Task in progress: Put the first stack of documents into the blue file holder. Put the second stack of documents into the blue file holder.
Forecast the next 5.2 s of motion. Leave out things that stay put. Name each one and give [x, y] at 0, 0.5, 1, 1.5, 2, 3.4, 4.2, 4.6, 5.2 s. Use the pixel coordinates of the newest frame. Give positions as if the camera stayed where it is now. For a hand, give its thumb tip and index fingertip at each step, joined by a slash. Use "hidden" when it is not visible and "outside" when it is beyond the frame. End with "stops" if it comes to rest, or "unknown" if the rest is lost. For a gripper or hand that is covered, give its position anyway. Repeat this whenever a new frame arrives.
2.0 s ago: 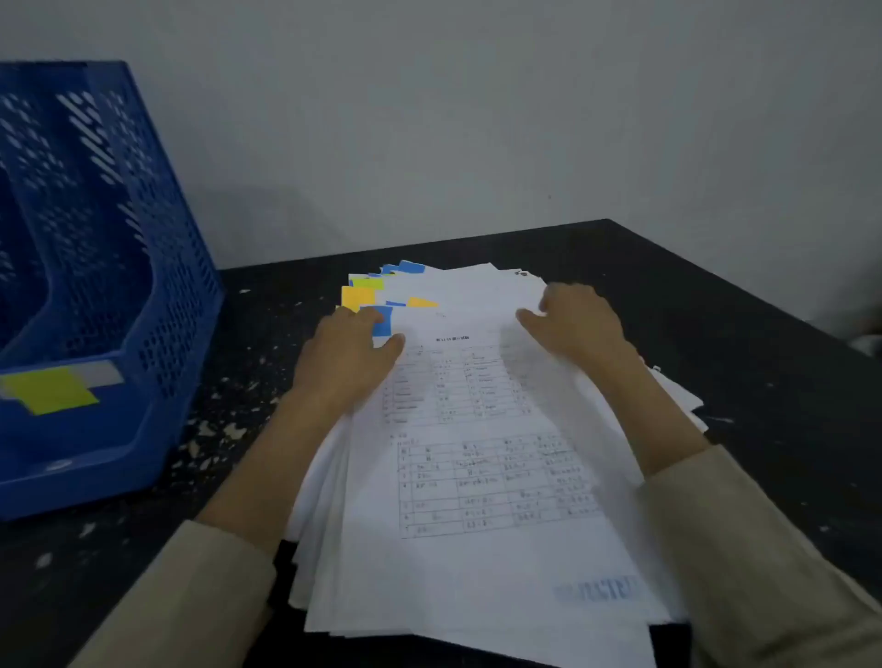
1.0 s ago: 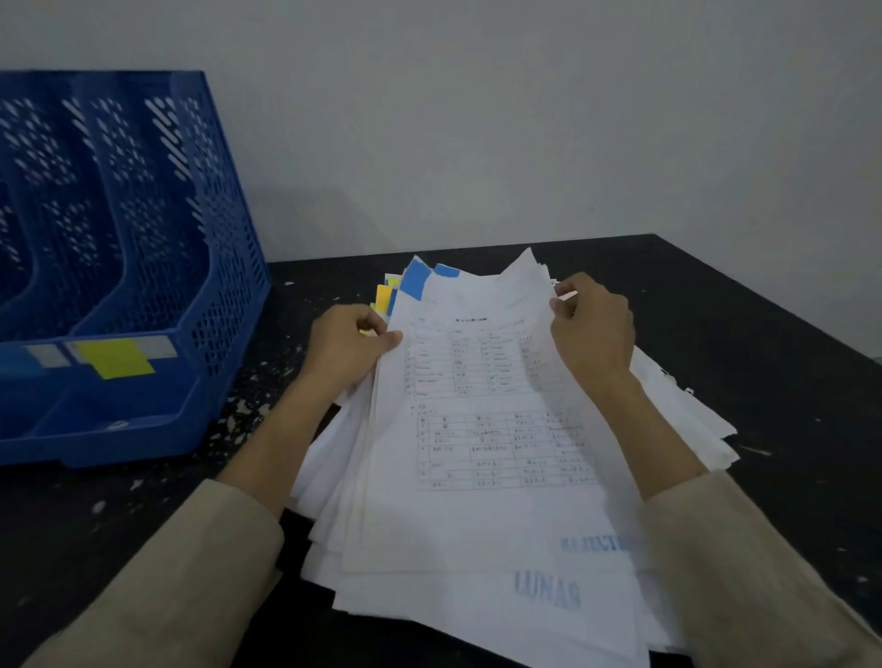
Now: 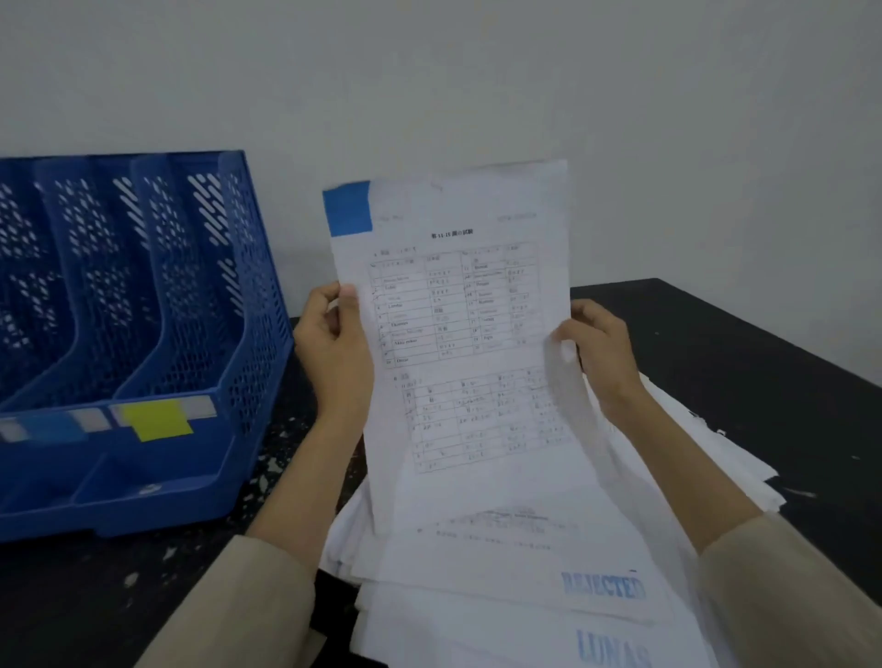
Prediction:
blue-tabbed document with printed tables: [462, 344] [337, 269] [77, 238] outside [103, 278] [137, 286] [122, 280] stops
left hand: [347, 285]/[360, 292] [276, 295]/[168, 191] outside outside [89, 309]/[77, 257] [127, 351]/[130, 386] [106, 339]/[100, 401] [120, 330]/[111, 395] [308, 345]/[303, 319]
right hand: [555, 328]/[543, 317] [451, 239]/[440, 220] [162, 204]/[191, 124] outside outside/[9, 17] [138, 309]/[173, 254] [218, 395]/[222, 329] [208, 376]/[218, 379] [363, 345]/[369, 331]

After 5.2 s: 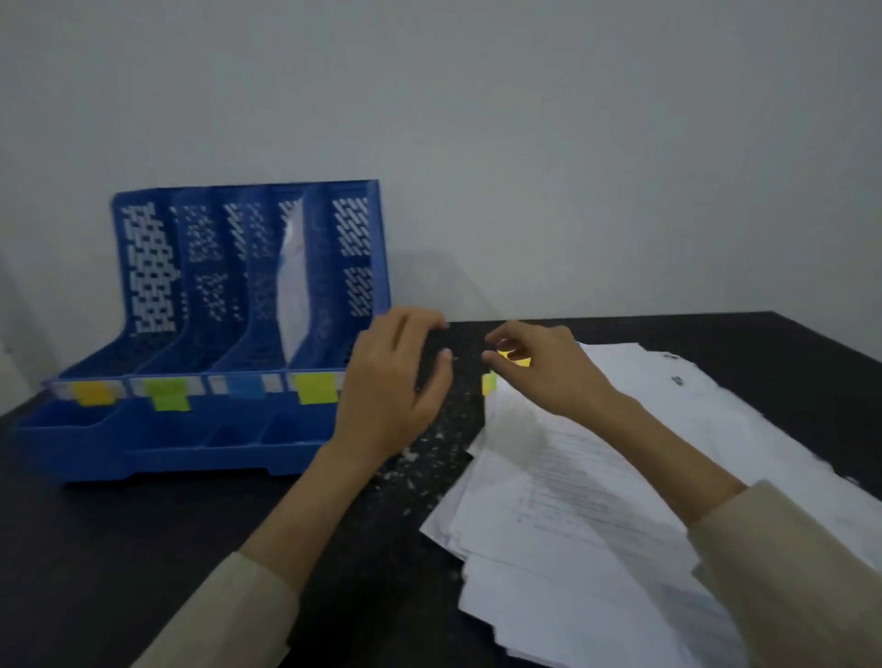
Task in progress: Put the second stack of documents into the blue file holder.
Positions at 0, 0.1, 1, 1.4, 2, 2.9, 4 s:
orange-tabbed document stamped REJECTED: [586, 482] [586, 482] [612, 473] [622, 421] [468, 316] [104, 298] [131, 256]
left hand: [447, 346]/[442, 324] [515, 380]/[510, 361] [527, 427]/[499, 414] [519, 387]/[487, 361] [398, 298]/[398, 275] outside [106, 298]/[108, 289]
right hand: [482, 352]/[484, 340] [540, 361]/[544, 354] [680, 402]/[691, 401] [704, 332]/[697, 335] [551, 285]/[552, 263] [243, 279]/[234, 246] [183, 385]/[175, 365]

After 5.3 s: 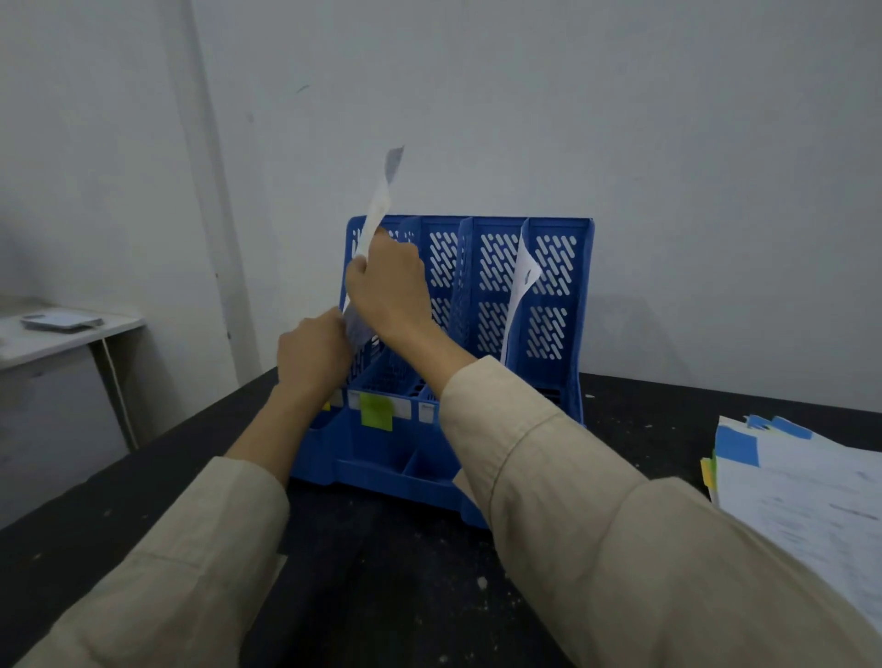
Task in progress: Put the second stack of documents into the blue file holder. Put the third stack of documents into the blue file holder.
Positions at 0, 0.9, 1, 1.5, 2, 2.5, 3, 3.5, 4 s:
orange-tabbed document stamped REJECTED: [367, 255] [373, 297] [372, 303] [370, 304] [374, 314] stops
blue-tabbed document with handwriting: [813, 523] [813, 523] [813, 523] [813, 523] [813, 523] [813, 523] outside outside [753, 413]
left hand: [332, 333]/[334, 346] [362, 349]/[352, 380] [366, 341]/[354, 370] [362, 324]/[342, 366] [497, 319]/[477, 353] [841, 576]/[816, 548] [837, 605]/[820, 552] [818, 533]/[776, 444] [660, 388]/[731, 374]
right hand: [363, 254]/[367, 251] [366, 315]/[375, 355] [382, 353]/[390, 376] [394, 378]/[396, 381] [538, 361]/[535, 371] outside outside outside [866, 406]/[872, 405]

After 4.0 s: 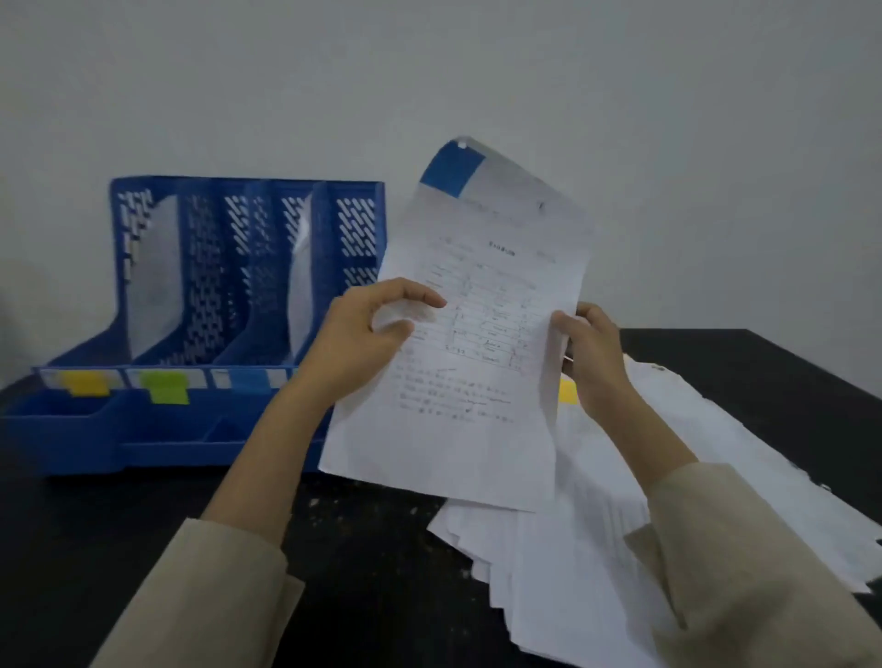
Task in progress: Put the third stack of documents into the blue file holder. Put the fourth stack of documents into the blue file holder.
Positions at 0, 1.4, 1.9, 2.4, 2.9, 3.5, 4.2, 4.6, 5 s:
blue-tabbed document with handwriting: [469, 331] [151, 190] [268, 202] [293, 236] [292, 259] [297, 258] [298, 269] [284, 267] [297, 281]
left hand: [407, 321]/[443, 301] [38, 213]/[66, 147] [241, 246]/[237, 174] [279, 292]/[306, 302] [273, 339]/[271, 356] [286, 348]/[272, 376] [285, 331]/[285, 356] [287, 330]/[267, 358] [300, 277]/[281, 308]
right hand: [552, 317]/[554, 315] [272, 283]/[280, 247] [278, 285]/[278, 251] [287, 262]/[288, 249] [289, 295]/[293, 293] [280, 307]/[285, 300] [280, 316]/[282, 307] [290, 304]/[285, 302] [397, 271]/[393, 272]

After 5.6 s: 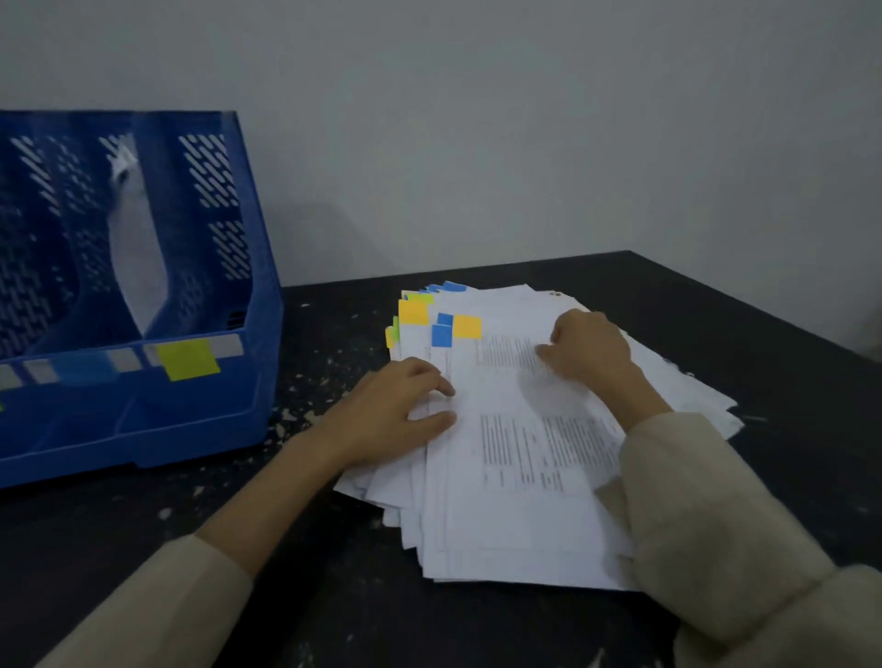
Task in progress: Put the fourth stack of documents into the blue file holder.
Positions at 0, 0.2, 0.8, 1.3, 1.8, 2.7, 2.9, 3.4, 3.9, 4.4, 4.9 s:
orange-tabbed document stamped LUNAS: [537, 427] [537, 427] [555, 420] [554, 385] [551, 361] [220, 257] [78, 261] outside outside outside outside
left hand: [453, 413]/[457, 391] [472, 436]/[470, 391] [465, 445]/[472, 391] [464, 427]/[459, 377] [469, 413]/[464, 394] [105, 185]/[145, 217] outside outside unknown
right hand: [542, 343]/[556, 344] [567, 351]/[611, 339] [594, 335]/[620, 315] [633, 267]/[625, 269] [658, 263]/[652, 261] [351, 238]/[365, 174] [228, 229]/[235, 156] [4, 269]/outside outside outside outside

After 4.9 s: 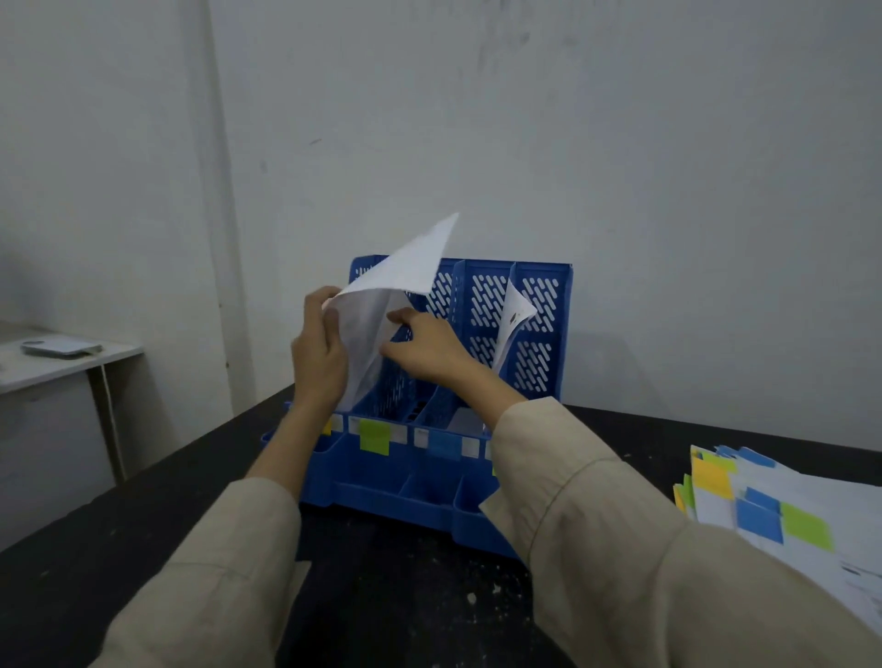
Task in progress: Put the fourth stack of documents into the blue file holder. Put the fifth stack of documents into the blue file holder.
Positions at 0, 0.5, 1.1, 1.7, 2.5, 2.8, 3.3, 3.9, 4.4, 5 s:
orange-tabbed document stamped LUNAS: [372, 303] [380, 327] [377, 335] [377, 327] [390, 327] [398, 326] [398, 326] [398, 326] hidden hidden
green-tabbed document with a diagram: [843, 554] [843, 554] [843, 554] [843, 554] [843, 554] [843, 554] [843, 554] [843, 554] [843, 554] outside
blue plastic file holder: [434, 397] [434, 397] [434, 397] [446, 386] [451, 376] [455, 372] stops
left hand: [330, 303]/[336, 289] [348, 371]/[355, 375] [342, 417]/[348, 404] [371, 354]/[371, 380] [388, 375]/[379, 368] [382, 373]/[379, 400] [387, 371]/[387, 392] [530, 363]/[532, 363] [855, 628]/[848, 609] [880, 652]/[841, 574]
right hand: [386, 341]/[391, 309] [385, 358]/[388, 317] [380, 425]/[380, 360] [388, 420]/[399, 327] [405, 409]/[405, 347] [407, 407]/[403, 356] [414, 404]/[408, 359] [574, 430]/[568, 420] outside outside

